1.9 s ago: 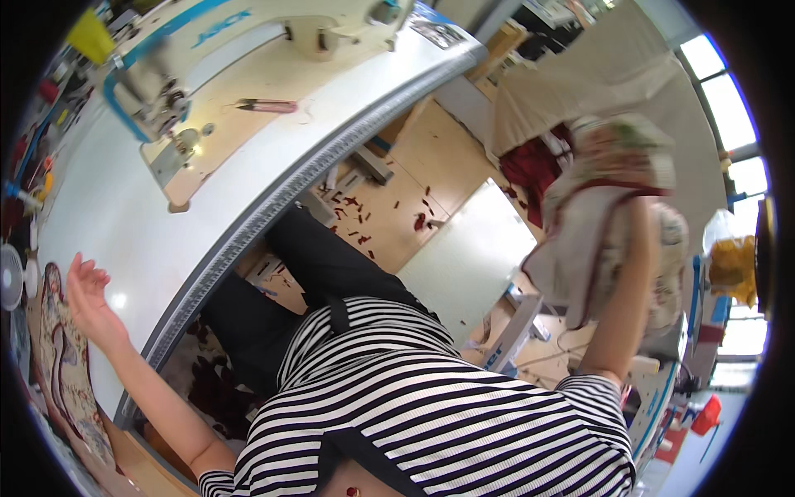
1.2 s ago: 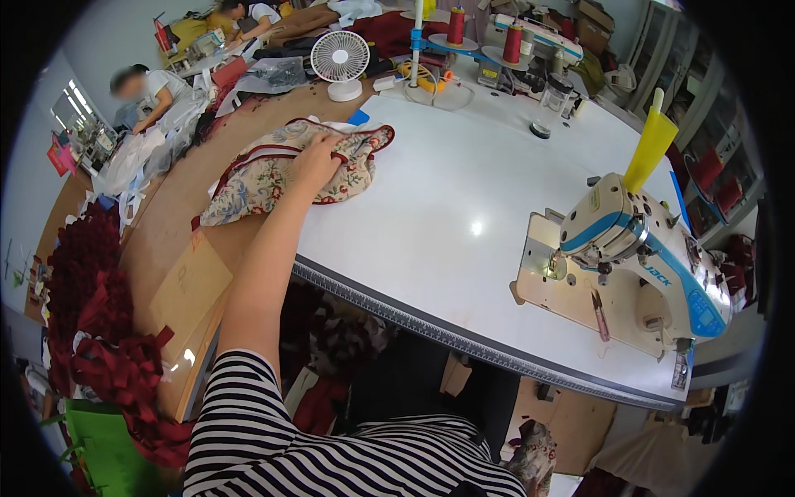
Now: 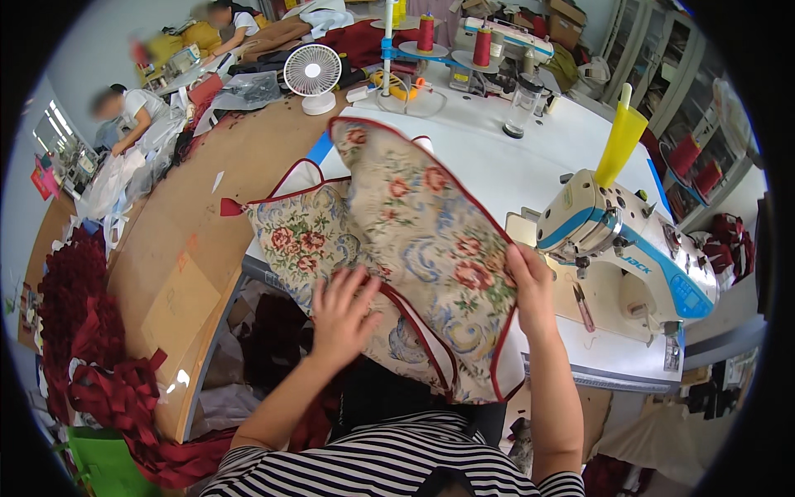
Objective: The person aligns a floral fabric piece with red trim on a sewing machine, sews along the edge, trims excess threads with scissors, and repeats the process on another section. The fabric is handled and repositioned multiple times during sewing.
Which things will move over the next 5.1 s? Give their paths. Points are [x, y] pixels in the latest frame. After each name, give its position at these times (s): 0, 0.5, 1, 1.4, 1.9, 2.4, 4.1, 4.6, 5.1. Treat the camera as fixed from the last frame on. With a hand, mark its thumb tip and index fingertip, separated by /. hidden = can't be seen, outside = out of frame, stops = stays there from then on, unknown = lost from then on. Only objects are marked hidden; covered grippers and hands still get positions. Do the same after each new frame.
floral vest with red trim: [397, 261] [441, 285] [424, 290] [461, 308] [473, 319] [458, 320] [444, 291] [394, 303] [387, 295]
left hand: [378, 313]/[378, 283] [470, 196]/[475, 178] [479, 218]/[471, 210] [499, 262]/[494, 257] [473, 238]/[463, 236] [451, 219]/[464, 215] [450, 84]/[444, 83] [292, 175]/[296, 167] [301, 206]/[299, 194]
right hand: [509, 252]/[499, 262] [507, 361]/[499, 366] [474, 391]/[476, 402] [527, 277]/[528, 273] [548, 292]/[534, 299] [516, 331]/[517, 315] [504, 332]/[493, 336] [534, 319]/[530, 310] [528, 330]/[531, 308]

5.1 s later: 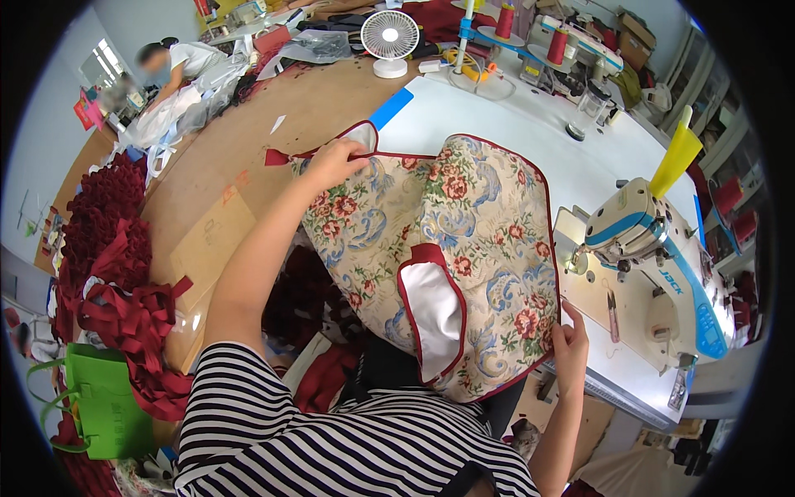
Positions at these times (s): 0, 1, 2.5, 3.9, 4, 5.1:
floral vest with red trim: [441, 255] [453, 285] [523, 315] [508, 299] [507, 298] [508, 306]
left hand: [365, 158]/[364, 147] [360, 162]/[349, 160] [509, 234]/[496, 235] [481, 241]/[483, 239] [482, 238]/[485, 241] [414, 253]/[413, 255]
right hand: [559, 327]/[566, 307] [531, 251]/[527, 252] [605, 253]/[600, 248] [638, 335]/[630, 328] [637, 334]/[629, 327] [539, 298]/[549, 275]

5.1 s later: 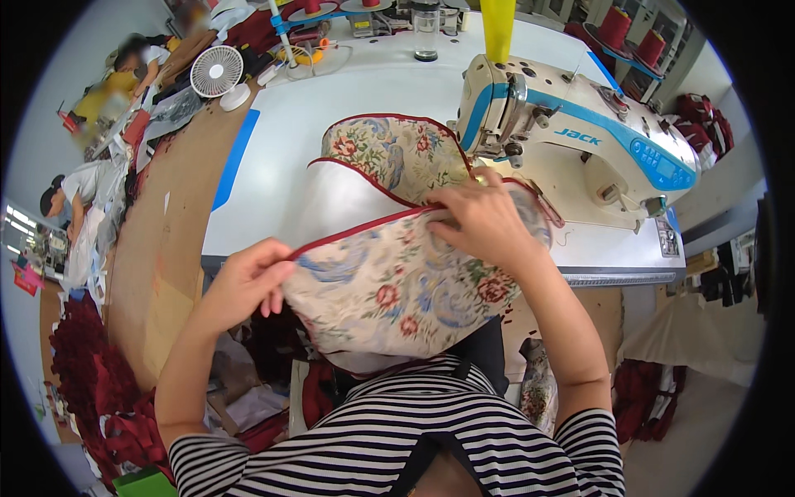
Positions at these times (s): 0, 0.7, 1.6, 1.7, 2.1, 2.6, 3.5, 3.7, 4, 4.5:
floral vest with red trim: [404, 255] [342, 219] [348, 207] [350, 206] [358, 203] [360, 199] [359, 203] stops
left hand: [284, 260]/[289, 261] [425, 157]/[438, 139] [440, 193]/[454, 176] [442, 192]/[455, 176] [452, 187]/[455, 167] [453, 187]/[453, 167] [443, 199]/[469, 190] stops
right hand: [437, 229]/[434, 202] [445, 269]/[442, 268] [463, 242]/[451, 219] [464, 241]/[452, 218] [470, 232]/[459, 210] unknown

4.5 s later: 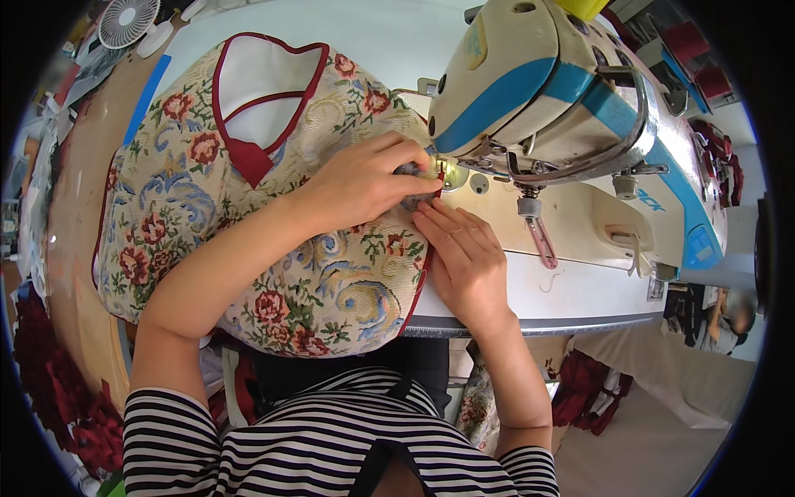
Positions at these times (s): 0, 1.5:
left hand: [398, 191]/[436, 184] [402, 174]/[426, 170]
right hand: [435, 243]/[426, 215] [445, 228]/[433, 204]

